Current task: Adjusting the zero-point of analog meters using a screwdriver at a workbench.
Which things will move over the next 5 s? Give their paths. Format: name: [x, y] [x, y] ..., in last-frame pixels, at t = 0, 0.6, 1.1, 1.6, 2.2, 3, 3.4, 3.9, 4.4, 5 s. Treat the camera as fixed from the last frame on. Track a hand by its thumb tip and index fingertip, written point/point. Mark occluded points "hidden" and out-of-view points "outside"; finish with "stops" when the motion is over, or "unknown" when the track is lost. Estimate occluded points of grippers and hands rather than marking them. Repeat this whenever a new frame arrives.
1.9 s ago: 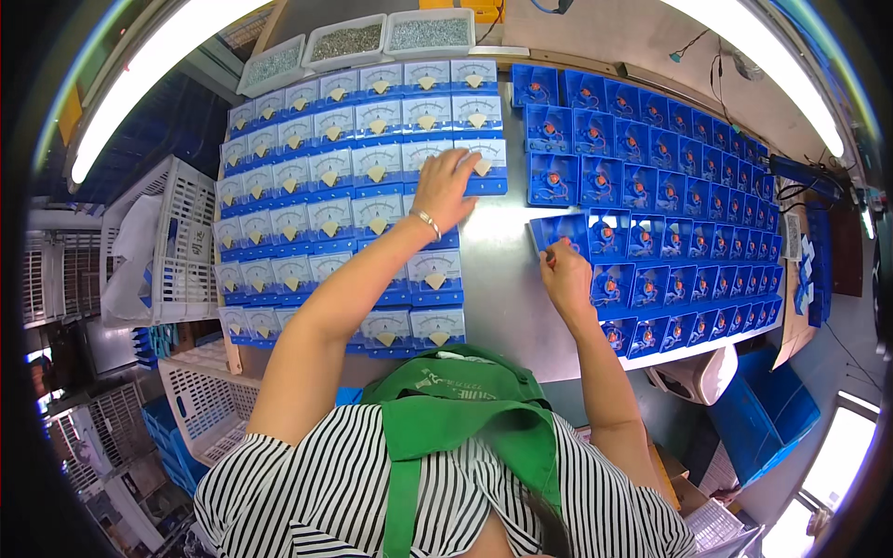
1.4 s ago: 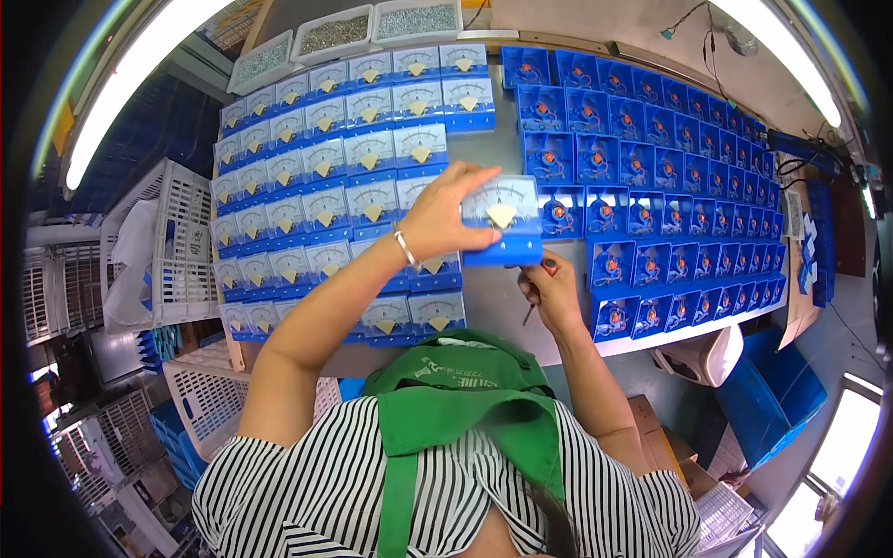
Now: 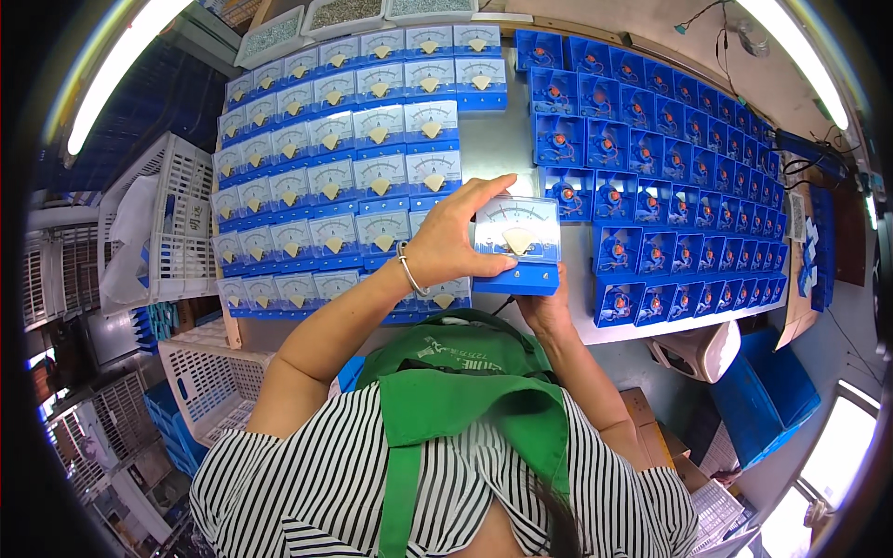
red-handled screwdriver: hidden [513, 311] hidden hidden [511, 309] [573, 250] [570, 254] [546, 281] [553, 272] [554, 266]
blue analog meter: [516, 244] [514, 244] [572, 247] stops
blue analog meter: [481, 84] [481, 84] [481, 84] [497, 100] [525, 247] [496, 236] [510, 247] [505, 252] [506, 256] [501, 250]
left hand: [509, 268]/[514, 179] [507, 268]/[512, 183] [484, 186]/[494, 141] [479, 115]/[487, 71] [507, 268]/[519, 177] [483, 258]/[497, 183] [494, 269]/[512, 189] [492, 273]/[505, 192] [494, 279]/[510, 199] [489, 274]/[499, 194]
right hand: [523, 250]/[518, 244] [528, 255]/[522, 256] [553, 269]/[560, 264] [543, 257]/[544, 245] [527, 258]/[523, 261] [559, 261]/[562, 240] [574, 253]/[588, 228] [533, 295]/[547, 263] [528, 271]/[566, 259] [545, 264]/[563, 248]

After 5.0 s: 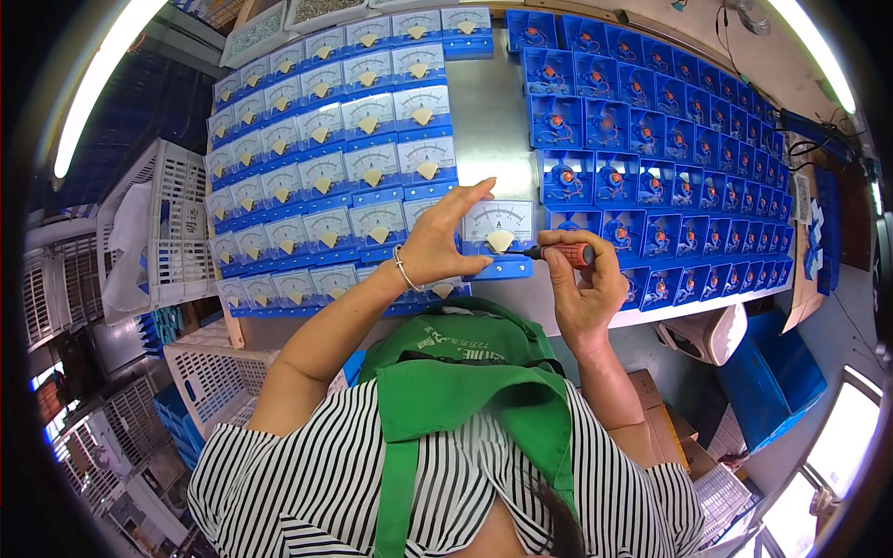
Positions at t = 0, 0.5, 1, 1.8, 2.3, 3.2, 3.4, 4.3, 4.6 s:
red-handled screwdriver: [554, 254] [590, 271] [523, 313] [520, 309] [520, 311] hidden hidden [527, 271] [503, 302]
blue analog meter: [498, 239] [502, 244] [522, 256] [517, 251] [515, 257] [574, 284] [582, 280] [580, 298] [580, 298]
blue analog meter: [466, 32] [466, 32] [466, 32] [466, 32] [466, 32] [466, 32] [466, 32] [511, 187] [511, 244]
left hand: [487, 263]/[494, 180] [485, 268]/[492, 175] [505, 278]/[505, 180] unknown
right hand: [544, 252]/[563, 235] [589, 243]/[587, 243] [530, 264]/[524, 272] [524, 269]/[523, 277] [522, 270]/[521, 279] [553, 307]/[563, 308] [551, 298]/[563, 291] [522, 225]/[512, 224] [517, 246]/[509, 235]

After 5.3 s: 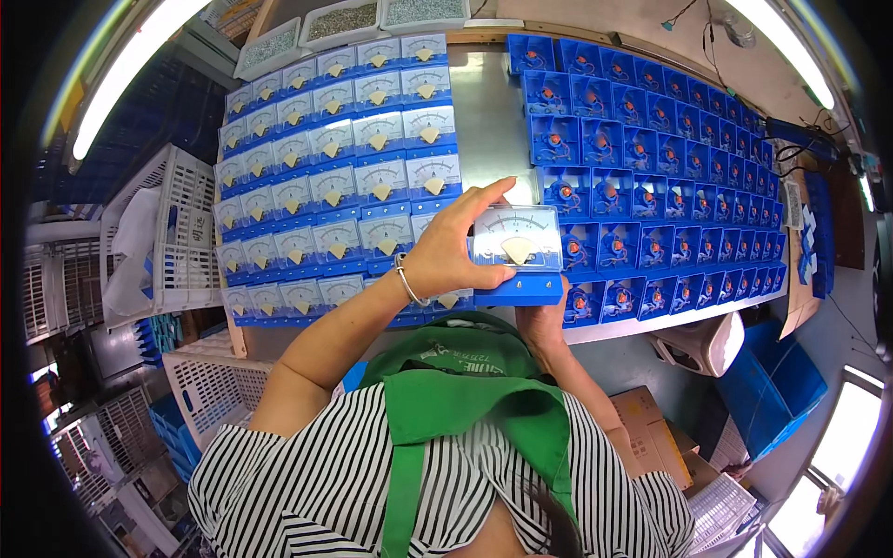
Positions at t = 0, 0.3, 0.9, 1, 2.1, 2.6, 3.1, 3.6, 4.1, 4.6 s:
red-handled screwdriver: hidden hidden [569, 254] [560, 257] [535, 284] [537, 273] [554, 275] [592, 253] [554, 174] [521, 117]
blue analog meter: [516, 254] [517, 252] [494, 240] [502, 244] [498, 251] [496, 251] [495, 259] [486, 244] [484, 77] [487, 55]
left hand: [505, 277]/[512, 182] [506, 275]/[513, 182] [484, 261]/[494, 182] [492, 267]/[504, 186] [490, 276]/[499, 193] [488, 275]/[497, 194] [487, 281]/[495, 198] [479, 267]/[478, 185] [444, 300]/[445, 253] [447, 315]/[451, 264]
right hand: [529, 274]/[517, 253] [531, 275]/[515, 257] [560, 252]/[568, 222] [558, 260]/[570, 230] [509, 290]/[540, 264] [507, 281]/[548, 258] [540, 273]/[559, 256] [580, 241]/[573, 237] [475, 102]/[482, 101] [501, 117]/[500, 108]

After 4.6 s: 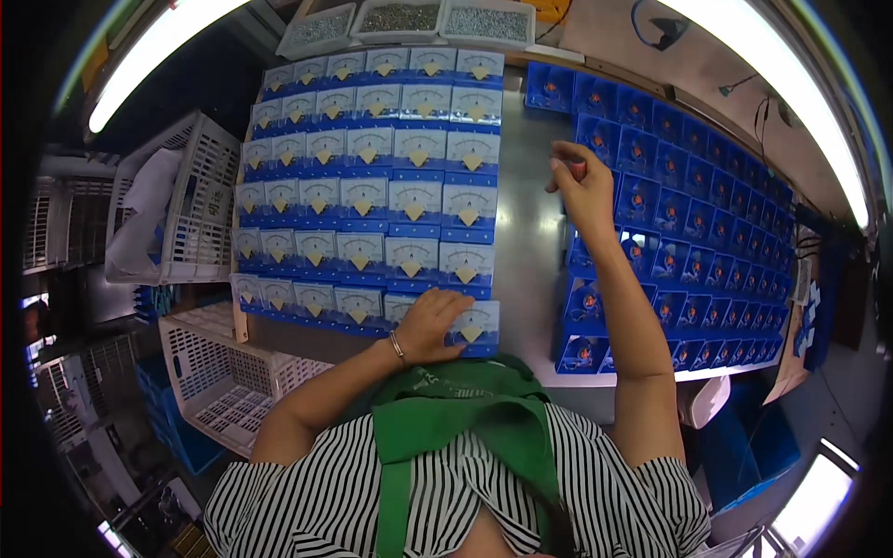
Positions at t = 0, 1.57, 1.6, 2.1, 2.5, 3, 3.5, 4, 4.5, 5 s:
red-handled screwdriver: [572, 169] hidden hidden [525, 325] [498, 337] [469, 349] [490, 329] [495, 329] [496, 321] [533, 287]
blue analog meter: [473, 326] [457, 321] [457, 319] [437, 294] [452, 316] [444, 318] [445, 314] [446, 309] [448, 307] [500, 217]
left hand: [459, 344]/[473, 299] [438, 339]/[461, 253] [438, 338]/[461, 254] [434, 309]/[446, 233] [447, 326]/[465, 253] [440, 327]/[457, 254] [441, 326]/[456, 252] [441, 322]/[454, 247] [442, 319]/[454, 248] [474, 259]/[475, 188]
right hand: [553, 165]/[554, 153] [469, 327]/[465, 326] [469, 326]/[465, 326] [513, 313]/[514, 297] [495, 339]/[513, 314] [464, 361]/[464, 333] [468, 324]/[501, 318] [488, 329]/[502, 311] [497, 319]/[506, 306] [526, 236]/[528, 239]

